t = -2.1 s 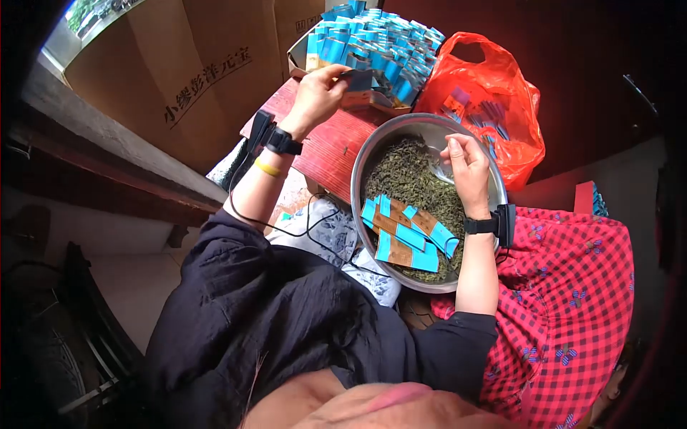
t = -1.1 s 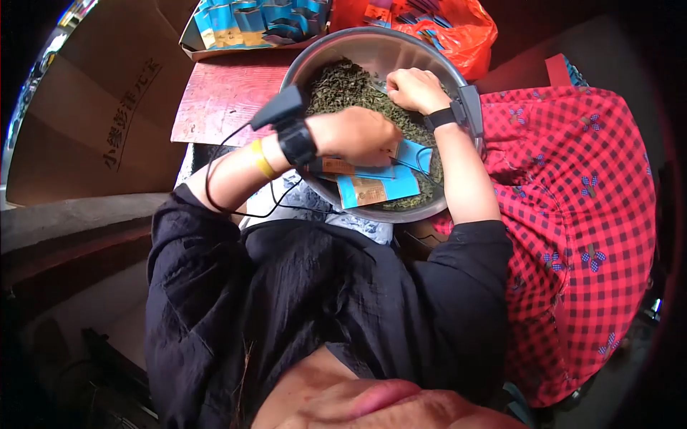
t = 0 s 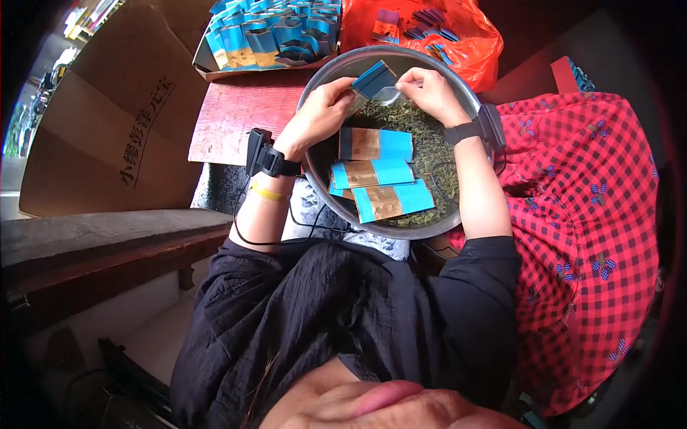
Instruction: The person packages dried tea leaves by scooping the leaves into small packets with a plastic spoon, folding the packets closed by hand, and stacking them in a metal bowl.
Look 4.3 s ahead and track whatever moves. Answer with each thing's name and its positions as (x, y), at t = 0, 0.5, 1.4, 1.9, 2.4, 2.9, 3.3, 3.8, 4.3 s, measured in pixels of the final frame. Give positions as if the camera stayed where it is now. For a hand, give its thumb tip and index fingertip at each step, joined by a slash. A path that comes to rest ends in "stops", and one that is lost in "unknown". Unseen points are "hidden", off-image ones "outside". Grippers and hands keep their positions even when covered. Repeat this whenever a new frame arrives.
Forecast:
clear plastic spoon: (389, 94) (397, 87) (412, 74) (414, 70) (411, 67) (408, 64) (405, 61) (408, 62) (411, 63)
blue and gold tea packet: (369, 84) (369, 81) (376, 96) (373, 93) (375, 99) (367, 91) stops
left hand: (356, 95)/(363, 85) (354, 95)/(362, 81) (361, 101)/(370, 84) (362, 97)/(371, 93) (364, 99)/(370, 93) (369, 117)/(356, 72) (363, 112)/(353, 72) stops
right hand: (398, 91)/(397, 89) (406, 61)/(405, 79) (434, 45)/(421, 60) (443, 43)/(428, 58) (399, 64)/(394, 76) (381, 71)/(388, 69) (438, 48)/(427, 53) (379, 102)/(377, 99) (449, 44)/(431, 54)

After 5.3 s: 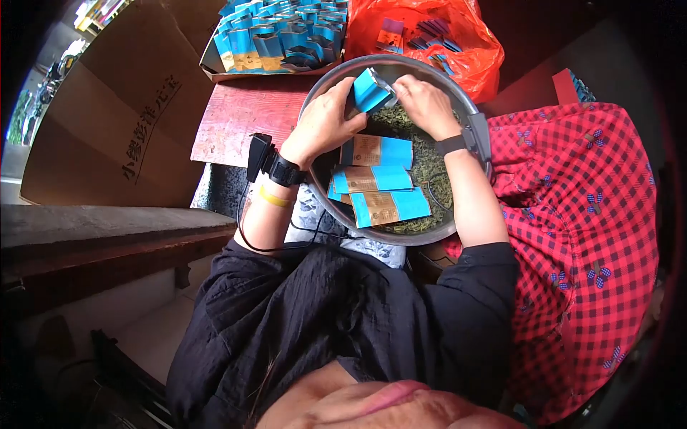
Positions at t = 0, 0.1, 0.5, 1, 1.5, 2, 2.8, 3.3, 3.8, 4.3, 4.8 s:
clear plastic spoon: (391, 99) (393, 96) (402, 86) (390, 81) (395, 84) (398, 100) (387, 115) stops
blue and gold tea packet: (368, 92) (369, 92) (369, 93) (367, 95) (370, 95) (371, 95) (362, 105) (367, 108) (370, 110) (375, 98) (378, 102)
left hand: (362, 116)/(353, 80) (362, 117)/(354, 80) (362, 116)/(354, 78) (363, 117)/(355, 80) (362, 120)/(355, 81) (362, 118)/(354, 79) (356, 98)/(354, 92) (363, 102)/(363, 100) (361, 110)/(363, 105) (365, 99)/(361, 82) (365, 109)/(371, 95)
right hand: (396, 86)/(401, 87) (385, 102)/(384, 102) (424, 59)/(414, 72) (403, 71)/(406, 71) (414, 67)/(411, 72) (403, 79)/(411, 86) (373, 99)/(376, 88) (380, 110)/(380, 95) (379, 114)/(381, 102) (384, 95)/(395, 92) (382, 87)/(394, 56)

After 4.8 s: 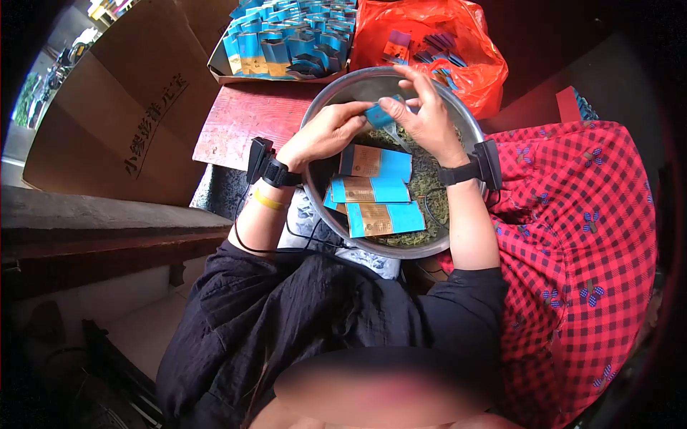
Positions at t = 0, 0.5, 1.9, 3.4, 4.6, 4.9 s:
blue and gold tea packet: (380, 114) (389, 140) (370, 117) (303, 62) stops
blue and gold tea packet: (376, 163) (376, 163) (376, 163) (376, 163) (382, 121) (379, 126)
left hand: (367, 120)/(373, 107) (367, 138)/(369, 127) (364, 119)/(364, 117) (306, 68)/(306, 64) (372, 153)/(368, 123) (371, 156)/(366, 124)
right hand: (384, 100)/(398, 69) (395, 106)/(394, 93) (382, 100)/(386, 86) (380, 99)/(380, 85) (412, 84)/(397, 94) (391, 98)/(378, 101)

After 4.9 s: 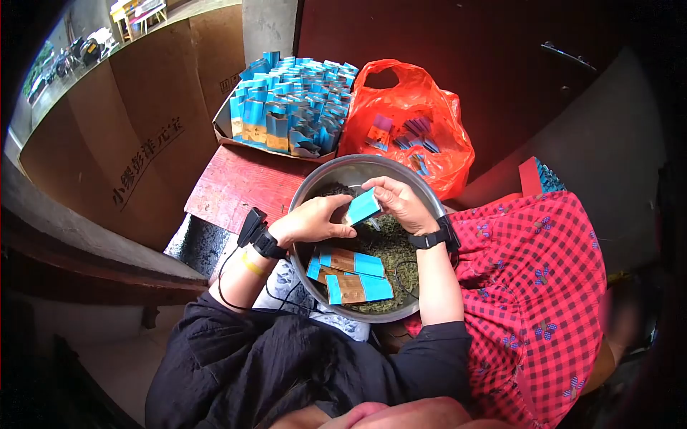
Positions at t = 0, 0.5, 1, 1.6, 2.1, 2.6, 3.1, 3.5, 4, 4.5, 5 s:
clear plastic spoon: (372, 223) hidden hidden (372, 196) (375, 195) (378, 193) (374, 195) (376, 192) (382, 192) stops
blue and gold tea packet: (361, 208) (353, 212) (353, 211) (350, 194) stops
left hand: (354, 235)/(351, 206) (354, 230)/(353, 200) (349, 224)/(351, 200) (351, 211)/(348, 187) (352, 213)/(347, 187) (352, 215)/(347, 188) stops
right hand: (375, 188)/(363, 188) (364, 205)/(352, 191) (370, 208)/(361, 198) (381, 202)/(382, 199) (357, 194)/(354, 189) (394, 167)/(384, 181) (389, 171)/(383, 183) (386, 182)/(391, 185) (369, 189)/(370, 197) (410, 163)/(399, 177) (369, 187)/(375, 189)

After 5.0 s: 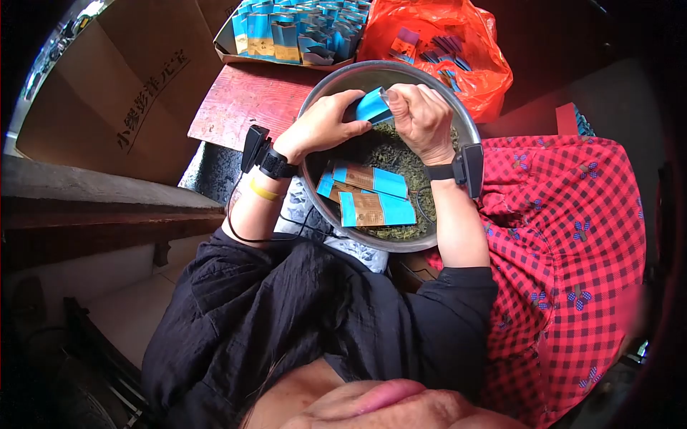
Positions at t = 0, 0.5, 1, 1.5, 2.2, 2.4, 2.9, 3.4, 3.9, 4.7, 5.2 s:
clear plastic spoon: (409, 98) (406, 93) (398, 106) (391, 100) (404, 87) (401, 101) hidden hidden hidden hidden hidden
left hand: (369, 127)/(365, 98) (369, 127)/(367, 95) (369, 126)/(367, 95) (369, 127)/(367, 97) (369, 127)/(366, 96) (369, 127)/(366, 96) (369, 122)/(367, 94) (359, 126)/(368, 98) (363, 130)/(368, 110) (367, 130)/(368, 113) (370, 118)/(366, 117)
right hand: (391, 90)/(398, 93) (430, 77)/(429, 80) (409, 81)/(405, 98) (399, 86)/(402, 92) (430, 79)/(429, 82) (424, 81)/(425, 89) (375, 116)/(381, 105) (371, 119)/(377, 106) (370, 119)/(370, 109) (365, 123)/(363, 116) (374, 108)/(383, 110)

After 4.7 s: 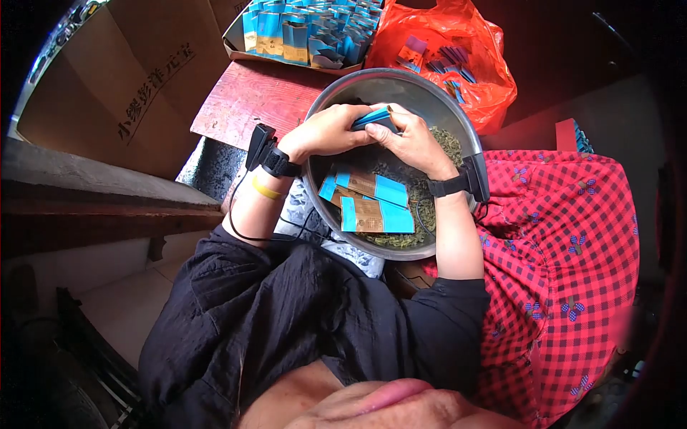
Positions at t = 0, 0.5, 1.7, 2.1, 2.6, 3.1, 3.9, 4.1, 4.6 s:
left hand: (372, 136)/(375, 120) (377, 125)/(372, 124) (375, 123)/(371, 121) (374, 127)/(373, 121) (374, 128)/(374, 120) (374, 130)/(373, 120) (374, 129)/(373, 119) (375, 130)/(373, 120) (372, 138)/(376, 122)
right hand: (371, 129)/(370, 122) (381, 116)/(390, 118) (380, 116)/(389, 116) (381, 118)/(389, 117) (381, 119)/(389, 118) (382, 119)/(389, 119) (382, 119)/(390, 120) (383, 116)/(393, 119) (375, 131)/(375, 120)

